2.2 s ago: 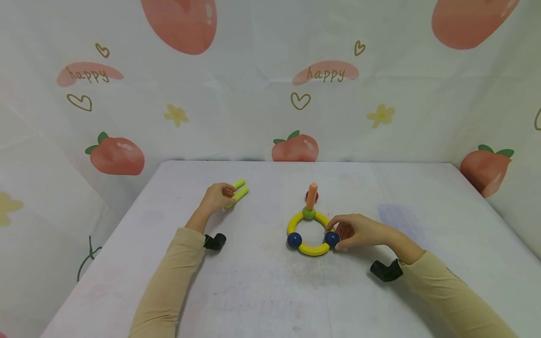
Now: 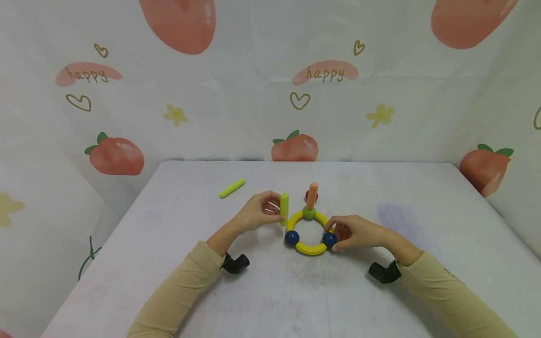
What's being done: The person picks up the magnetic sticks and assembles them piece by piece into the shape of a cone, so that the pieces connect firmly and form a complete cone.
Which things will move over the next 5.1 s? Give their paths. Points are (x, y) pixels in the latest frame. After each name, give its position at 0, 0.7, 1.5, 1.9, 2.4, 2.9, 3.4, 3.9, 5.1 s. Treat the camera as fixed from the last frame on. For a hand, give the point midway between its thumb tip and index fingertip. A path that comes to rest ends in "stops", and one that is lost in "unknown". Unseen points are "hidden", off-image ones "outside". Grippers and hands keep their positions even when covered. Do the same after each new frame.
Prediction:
lime green magnetic stick: (284, 209) (291, 219) (293, 221) (292, 221) (292, 221) (292, 214) (294, 207) stops
orange magnetic stick: (312, 196) (312, 196) (312, 196) (312, 196) (312, 196) (320, 195) (328, 197) (331, 200) (331, 200)
left hand: (282, 212) (290, 222) (291, 225) (291, 225) (290, 225) (283, 219) (268, 206) (244, 188) (225, 191)
right hand: (328, 243) (328, 243) (332, 236) (328, 226) (327, 229) (328, 235) (329, 239) (326, 242) (326, 242)

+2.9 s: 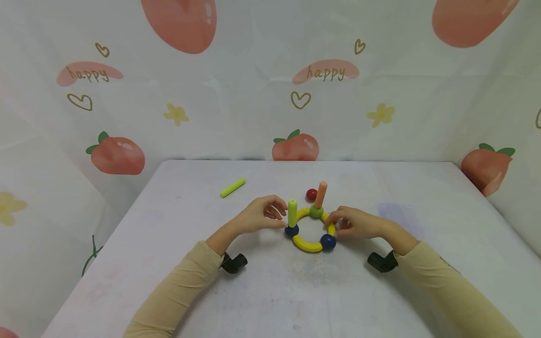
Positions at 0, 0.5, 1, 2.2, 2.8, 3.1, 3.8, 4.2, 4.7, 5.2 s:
lime green magnetic stick: (292, 213) (295, 207) (295, 203) (295, 203) (295, 203) (295, 203) (294, 200) stops
lime green magnetic stick: (232, 188) (232, 188) hidden (235, 187) (241, 189) (250, 190) (267, 196) (281, 209) (296, 220) (304, 225)
orange magnetic stick: (320, 194) (328, 196) (332, 199) (332, 199) (332, 199) (332, 199) (332, 201) stops
left hand: (284, 219) (269, 205) (245, 188) (226, 190) (233, 192) (241, 194) (262, 205) (279, 217) (295, 227) (302, 234)

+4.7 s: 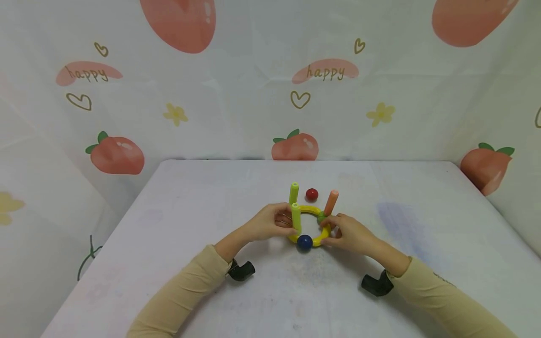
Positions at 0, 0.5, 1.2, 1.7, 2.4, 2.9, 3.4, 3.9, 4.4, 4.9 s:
yellow magnetic ring with blue and green balls: (307, 226) (307, 226) (307, 226) (305, 225) (298, 223) (287, 220) (283, 217) (282, 216) (285, 216) (293, 219)
lime green magnetic stick: (293, 194) (293, 195) (293, 195) (293, 193) (292, 189) (288, 185) (288, 184) (288, 184) (293, 184) (299, 186)
lime green magnetic stick: (296, 220) (304, 225) (304, 226) (298, 225) (282, 219) (266, 209) (262, 204) (261, 202) (265, 202) (274, 205)
orange magnetic stick: (330, 204) (330, 204) (330, 204) (328, 206) (321, 211) (305, 213) (301, 212) (299, 212) (303, 213) (312, 215)
red magnetic ball: (312, 194) (312, 194) (312, 194) (312, 194) (312, 194) (312, 194) (312, 194) (312, 195) (319, 190) (326, 183)
left hand: (295, 227) (301, 233) (303, 238) (300, 238) (284, 232) (268, 223) (263, 219) (260, 219) (263, 219) (271, 223)
right hand: (320, 237) (319, 238) (318, 238) (318, 238) (331, 228) (325, 206) (313, 194) (309, 195) (316, 190) (325, 184)

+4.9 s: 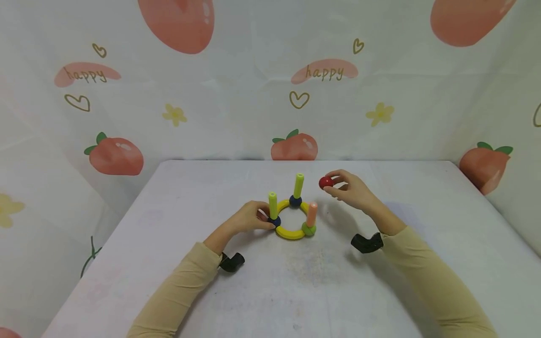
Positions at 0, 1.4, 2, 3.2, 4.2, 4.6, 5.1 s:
yellow magnetic ring with blue and green balls: (292, 220) (311, 225) stops
lime green magnetic stick: (298, 186) (312, 191) (312, 192) (311, 198) stops
lime green magnetic stick: (273, 206) (294, 215) (294, 215) (302, 212) stops
orange magnetic stick: (312, 215) (335, 217) (335, 218) (335, 218) (335, 218) (336, 217) (329, 216)
red magnetic ball: (325, 183) (316, 174) (316, 176) (313, 188) (313, 193) stops
left hand: (271, 223) (291, 233) (289, 213) (302, 207) stops
right hand: (324, 184) (315, 175) (317, 174) (313, 189) (321, 190) (335, 211) (326, 215)

